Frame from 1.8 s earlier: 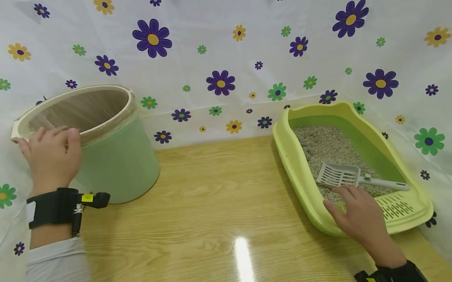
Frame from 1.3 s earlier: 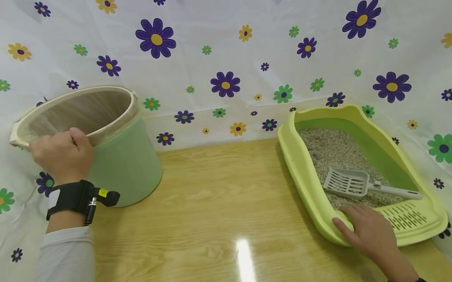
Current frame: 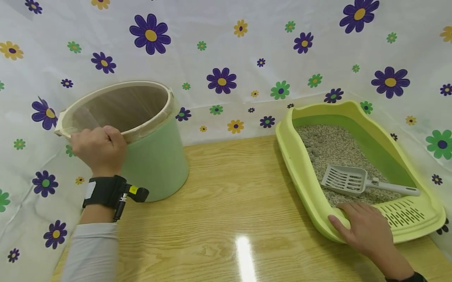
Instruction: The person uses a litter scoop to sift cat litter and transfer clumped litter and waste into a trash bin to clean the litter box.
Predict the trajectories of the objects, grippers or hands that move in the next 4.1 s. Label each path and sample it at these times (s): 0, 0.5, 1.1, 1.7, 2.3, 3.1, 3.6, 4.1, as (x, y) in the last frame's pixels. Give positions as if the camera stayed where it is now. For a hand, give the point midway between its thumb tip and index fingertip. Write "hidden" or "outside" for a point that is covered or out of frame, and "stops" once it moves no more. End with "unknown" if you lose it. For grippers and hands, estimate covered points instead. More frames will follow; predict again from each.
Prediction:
green trash bin with liner: (132, 141) (145, 139) (158, 137) (164, 137) (171, 136) (180, 136) (187, 135) (197, 134)
left hand: (109, 135) (123, 134) (137, 132) (145, 131) (153, 131) (161, 129) (168, 129) (179, 129)

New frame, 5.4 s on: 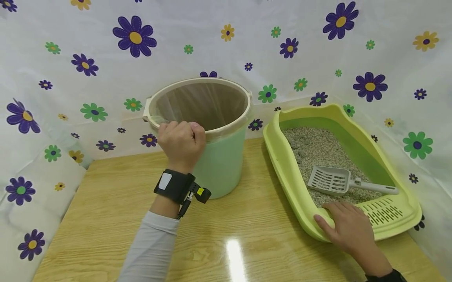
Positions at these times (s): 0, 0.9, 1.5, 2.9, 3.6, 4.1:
green trash bin with liner: (204, 137) (215, 137) (223, 136) (232, 135) (239, 135) (238, 137)
left hand: (187, 132) (199, 132) (207, 131) (218, 130) (223, 130) (237, 139)
right hand: (305, 207) (305, 207) (305, 207) (305, 207) (304, 207) (325, 185)

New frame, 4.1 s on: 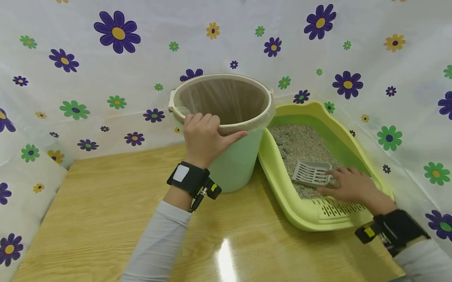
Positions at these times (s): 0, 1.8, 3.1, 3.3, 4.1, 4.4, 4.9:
gray slotted litter scoop: (321, 175) (304, 157) (299, 138) (298, 134) (311, 116) (315, 108) (321, 102)
right hand: (308, 178) (310, 158) unknown

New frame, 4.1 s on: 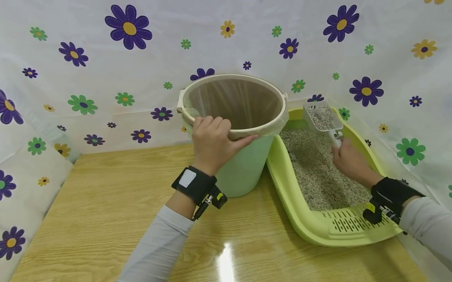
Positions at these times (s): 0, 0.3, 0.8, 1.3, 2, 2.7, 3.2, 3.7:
gray slotted litter scoop: (327, 122) (332, 114) (339, 108) (327, 142) (321, 141) (320, 138) (322, 137) (324, 120)
right hand: (322, 143) (327, 136) (333, 133) (328, 162) (319, 159) (314, 156) (315, 155) (318, 140)

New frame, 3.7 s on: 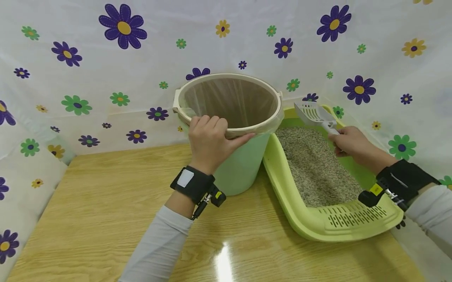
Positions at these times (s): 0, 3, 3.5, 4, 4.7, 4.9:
gray slotted litter scoop: (319, 118) hidden hidden (314, 142) (323, 125) (323, 120)

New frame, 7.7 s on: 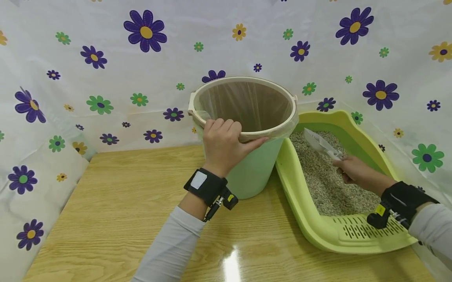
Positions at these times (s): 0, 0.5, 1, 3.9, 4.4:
gray slotted litter scoop: (325, 146) (330, 144) (335, 93) hidden (312, 153)
right hand: (319, 163) (325, 160) (331, 118) unknown

